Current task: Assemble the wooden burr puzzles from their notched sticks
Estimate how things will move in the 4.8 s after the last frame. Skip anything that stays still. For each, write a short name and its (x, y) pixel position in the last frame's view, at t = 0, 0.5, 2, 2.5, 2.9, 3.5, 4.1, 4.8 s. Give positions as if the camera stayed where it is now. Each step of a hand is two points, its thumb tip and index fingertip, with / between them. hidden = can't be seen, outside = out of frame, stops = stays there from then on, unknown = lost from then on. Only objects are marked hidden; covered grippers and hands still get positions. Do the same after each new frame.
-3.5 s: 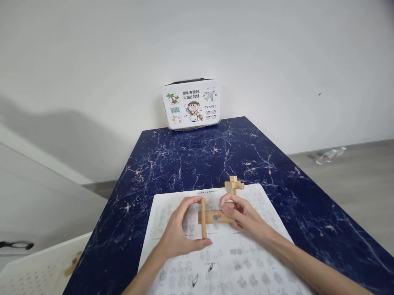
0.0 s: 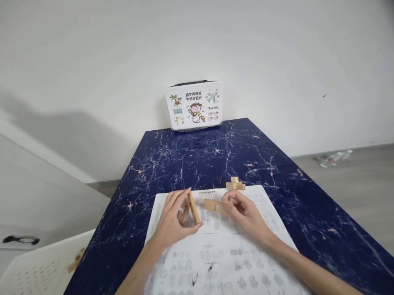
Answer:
flat wooden stick with closed slot, marked 2: (194, 208) (194, 217) hidden (166, 203) stops
flat notched wooden stick, marked 1: (217, 206) (209, 216) (176, 207) (175, 200) stops
flat notched wooden stick: (184, 213) hidden (153, 210) (158, 203) stops
pale square notched wooden stick: (235, 182) (235, 182) (233, 182) (209, 207) (206, 215) (208, 219) (207, 219) (207, 222)
pale square notched wooden stick: (240, 186) (240, 186) hidden (214, 205) (212, 214) (214, 216) (214, 218) (213, 221)
pale square notched wooden stick: (230, 186) (230, 186) hidden (202, 208) (198, 217) (200, 220) (199, 221) (200, 225)
left hand: (199, 221)/(192, 190) (201, 234)/(204, 200) (178, 206)/(183, 191) (204, 223)/(199, 198) (209, 231)/(208, 206) (209, 235)/(208, 205) (209, 236)/(207, 207) (209, 234)/(209, 210)
right hand: (224, 201)/(224, 204) (217, 218)/(213, 218) (233, 188)/(232, 186) (217, 207)/(215, 204) (214, 219)/(211, 213) (216, 222)/(218, 222) (217, 223)/(215, 219) (214, 228)/(210, 217)

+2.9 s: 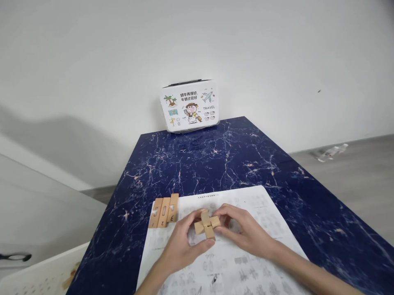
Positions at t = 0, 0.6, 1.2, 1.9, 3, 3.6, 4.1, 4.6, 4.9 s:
pale square notched wooden stick: (207, 225) (210, 228) (209, 229) (209, 232) (206, 226) (208, 227) (209, 230) (209, 231) (210, 233)
pale square notched wooden stick: (214, 222) (216, 225) (216, 226) (216, 230) (214, 229) (212, 224) (214, 227) (214, 228) (215, 230)
pale square notched wooden stick: (199, 227) (201, 230) (201, 231) (202, 236) (199, 231) (200, 230) (201, 231) (201, 234) (202, 236)
right hand: (216, 228)/(213, 221) (218, 231)/(221, 231) (219, 232)/(217, 228) (217, 238)/(212, 226) (222, 231)/(212, 227) (222, 240)/(210, 215) (218, 234)/(215, 228) (218, 234)/(215, 229) (220, 238)/(216, 232)

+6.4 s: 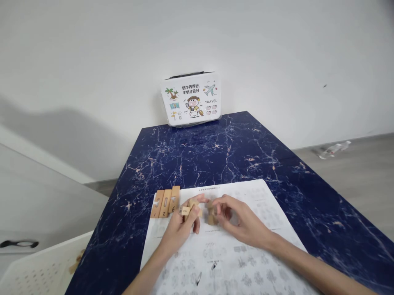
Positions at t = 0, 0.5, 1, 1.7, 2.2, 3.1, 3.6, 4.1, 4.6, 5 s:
pale square notched wooden stick: (212, 215) (217, 215) (217, 213) (209, 219) (194, 199) (177, 197) stops
pale square notched wooden stick: (194, 206) (202, 216) (206, 236) (206, 230) (194, 214) (178, 208) stops
pale square notched wooden stick: (186, 211) (208, 209) (195, 221) hidden hidden (165, 222) stops
left hand: (201, 205)/(207, 198) (206, 218)/(209, 197) (196, 206)/(200, 196) (216, 234)/(213, 209) (197, 211)/(196, 203) (205, 232)/(215, 237) (195, 218)/(201, 220) (199, 223)/(204, 227) stops
right hand: (219, 217)/(213, 212) (219, 210)/(216, 210) (221, 207)/(217, 208) (221, 212)/(213, 210) (227, 205)/(221, 205) (225, 207)/(220, 207) (224, 207)/(218, 208) (224, 212)/(217, 214) (223, 225)/(218, 232) (223, 227)/(221, 233)

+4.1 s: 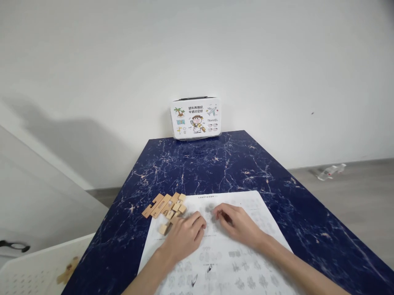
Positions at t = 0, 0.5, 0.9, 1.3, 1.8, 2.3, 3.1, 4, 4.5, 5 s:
flat notched wooden stick, marked 1: (171, 204) (171, 204) (171, 204) (171, 204) (171, 204) (171, 204) (171, 204) (171, 204) (162, 203) (165, 201)
left hand: (198, 225)/(203, 230) (198, 224)/(203, 230) (199, 224)/(203, 231) (199, 224)/(204, 231) (200, 225)/(204, 233) (201, 227)/(205, 235) (200, 228)/(204, 235) (180, 206)/(186, 212) (167, 202)/(161, 196) (170, 203)/(154, 194)
right hand: (221, 216)/(215, 218) (220, 228)/(216, 234) (220, 229)/(218, 236) (220, 229)/(217, 236) (218, 227)/(213, 233) (219, 225)/(214, 233) stops

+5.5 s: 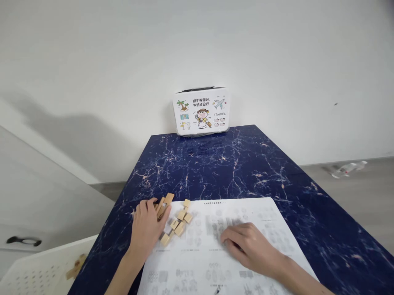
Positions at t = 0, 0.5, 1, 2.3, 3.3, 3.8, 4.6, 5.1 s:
flat wooden stick with closed slot, marked 2: (159, 206) hidden hidden (227, 243) (236, 241) stops
flat notched wooden stick, marked 1: (164, 206) (160, 204) (153, 203) (225, 225) (238, 227) (237, 215) (239, 215) (244, 218)
flat notched wooden stick: hidden hidden hidden (214, 224) (207, 228) (212, 225) (214, 216) (216, 218)
left hand: (167, 207)/(156, 201) (163, 205)/(158, 208) (157, 203)/(152, 205) (232, 222)/(230, 223) (207, 202)/(218, 202) (216, 209)/(221, 204) (218, 209)/(223, 214) (216, 210)/(222, 226)
right hand: (228, 238)/(224, 248) (228, 237)/(225, 248) (229, 236)/(224, 246) (232, 215)/(230, 220) (239, 205)/(239, 215) (244, 201)/(241, 207) (244, 201)/(242, 207) (246, 199)/(244, 209)

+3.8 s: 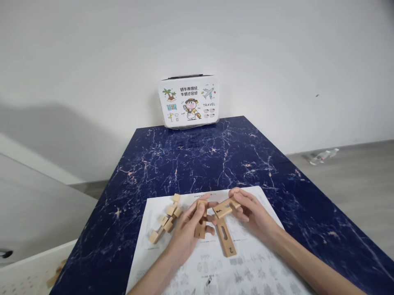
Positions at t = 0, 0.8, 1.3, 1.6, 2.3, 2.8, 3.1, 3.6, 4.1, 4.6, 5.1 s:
flat wooden stick with closed slot, marked 2: (225, 235) (225, 235) (225, 235) (225, 235) (228, 235) (241, 251) (235, 248) (233, 246) (205, 205) (202, 202) (204, 198)
flat notched wooden stick, marked 1: (227, 207) (228, 207) (234, 210) (233, 209) (235, 207) (235, 206) (235, 206) (235, 204) (224, 189) (217, 207) (218, 207)
flat notched wooden stick: (201, 220) (203, 210) (205, 212) (209, 211) (204, 213) (201, 214) (201, 214) (201, 214) hidden hidden hidden
left hand: (206, 203)/(211, 197) (207, 203)/(213, 208) (206, 204)/(212, 220) (210, 210)/(211, 224) (214, 225)/(229, 212) (233, 255)/(253, 244) (236, 257)/(237, 244) (235, 251)/(229, 247) (205, 207)/(211, 206) (201, 209)/(202, 195) (202, 216)/(202, 194)
right hand: (233, 193)/(231, 199) (233, 193)/(232, 199) (236, 190)/(234, 201) (237, 189)/(233, 201) (239, 189)/(236, 197) (238, 188)/(237, 198) (238, 188)/(236, 197) (239, 188)/(235, 195) (231, 195)/(225, 198) (220, 212)/(217, 218) (220, 212)/(218, 219)

